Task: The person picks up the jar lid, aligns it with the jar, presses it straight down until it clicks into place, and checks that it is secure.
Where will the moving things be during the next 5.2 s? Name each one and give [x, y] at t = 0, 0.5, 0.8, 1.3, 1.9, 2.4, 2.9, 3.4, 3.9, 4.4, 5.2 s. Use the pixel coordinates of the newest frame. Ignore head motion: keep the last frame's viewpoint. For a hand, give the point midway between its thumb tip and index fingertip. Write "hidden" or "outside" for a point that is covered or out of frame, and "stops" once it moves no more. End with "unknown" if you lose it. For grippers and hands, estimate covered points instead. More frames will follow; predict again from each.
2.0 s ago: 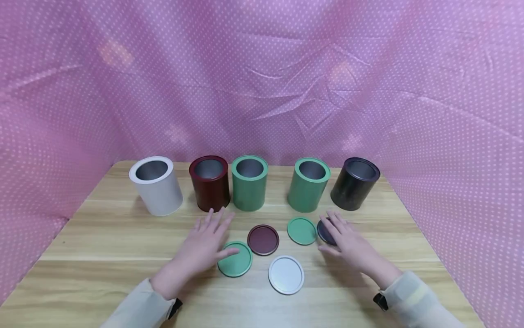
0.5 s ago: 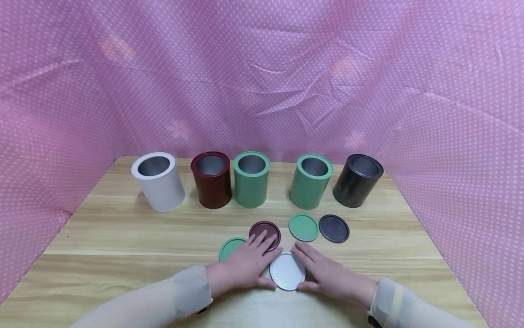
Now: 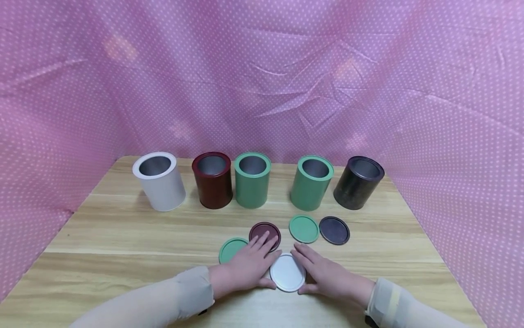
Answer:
white jar lid: [287, 272] [287, 273] [285, 270] [276, 256] [251, 235] [222, 213] [189, 192] [161, 170] [146, 162] [148, 163] [155, 167]
left hand: [275, 267] [276, 269] [274, 266] [266, 253] [240, 232] [209, 214] [177, 196] [147, 172] [133, 163] [135, 165] [142, 168]
right hand: [290, 269] [289, 272] [287, 268] [279, 254] [254, 233] [230, 211] [195, 191] [168, 169] [155, 159] unknown

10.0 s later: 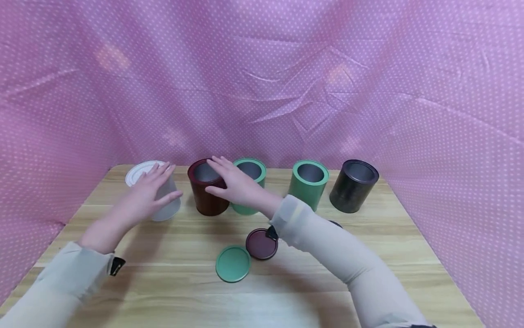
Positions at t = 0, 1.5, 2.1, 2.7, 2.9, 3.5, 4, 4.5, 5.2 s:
left hand: [177, 179] [248, 231] [255, 244] [255, 245] [255, 245] [252, 243] [253, 244] [253, 245] [250, 233]
right hand: [204, 174] [263, 228] [266, 240] [266, 242] [264, 243] [264, 242] [264, 243] [264, 243] [259, 232]

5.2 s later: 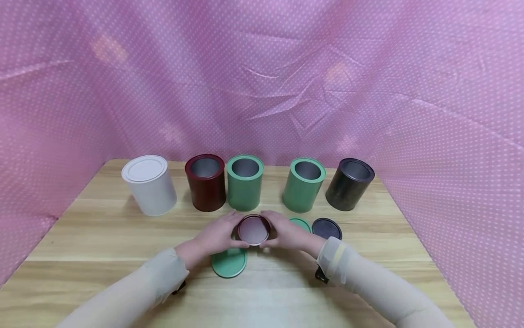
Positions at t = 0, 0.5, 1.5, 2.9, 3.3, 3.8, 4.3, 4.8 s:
dark red jar lid: [254, 230] [245, 218] [227, 195] [203, 161] [203, 158] [205, 160] stops
left hand: [246, 230] [235, 218] [215, 195] [192, 159] [191, 158] unknown
right hand: [255, 229] [249, 217] [231, 194] [208, 159] [206, 157] [208, 159] [206, 162] [205, 162]

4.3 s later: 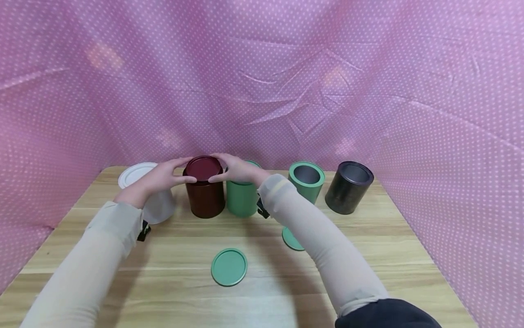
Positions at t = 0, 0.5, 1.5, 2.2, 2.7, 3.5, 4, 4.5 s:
dark red jar lid: [203, 169] [202, 169] [203, 174] [203, 173] [203, 173] [204, 174] [205, 177] [205, 180]

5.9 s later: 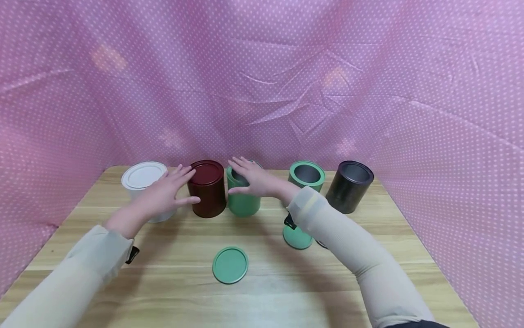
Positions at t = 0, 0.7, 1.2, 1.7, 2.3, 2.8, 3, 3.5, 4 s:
left hand: [194, 184] [205, 210] [216, 240] [222, 259] [222, 262] [223, 266] unknown
right hand: [226, 176] [229, 209] [233, 241] [235, 257] [238, 261] [239, 264] [240, 265] [238, 260] [238, 253]

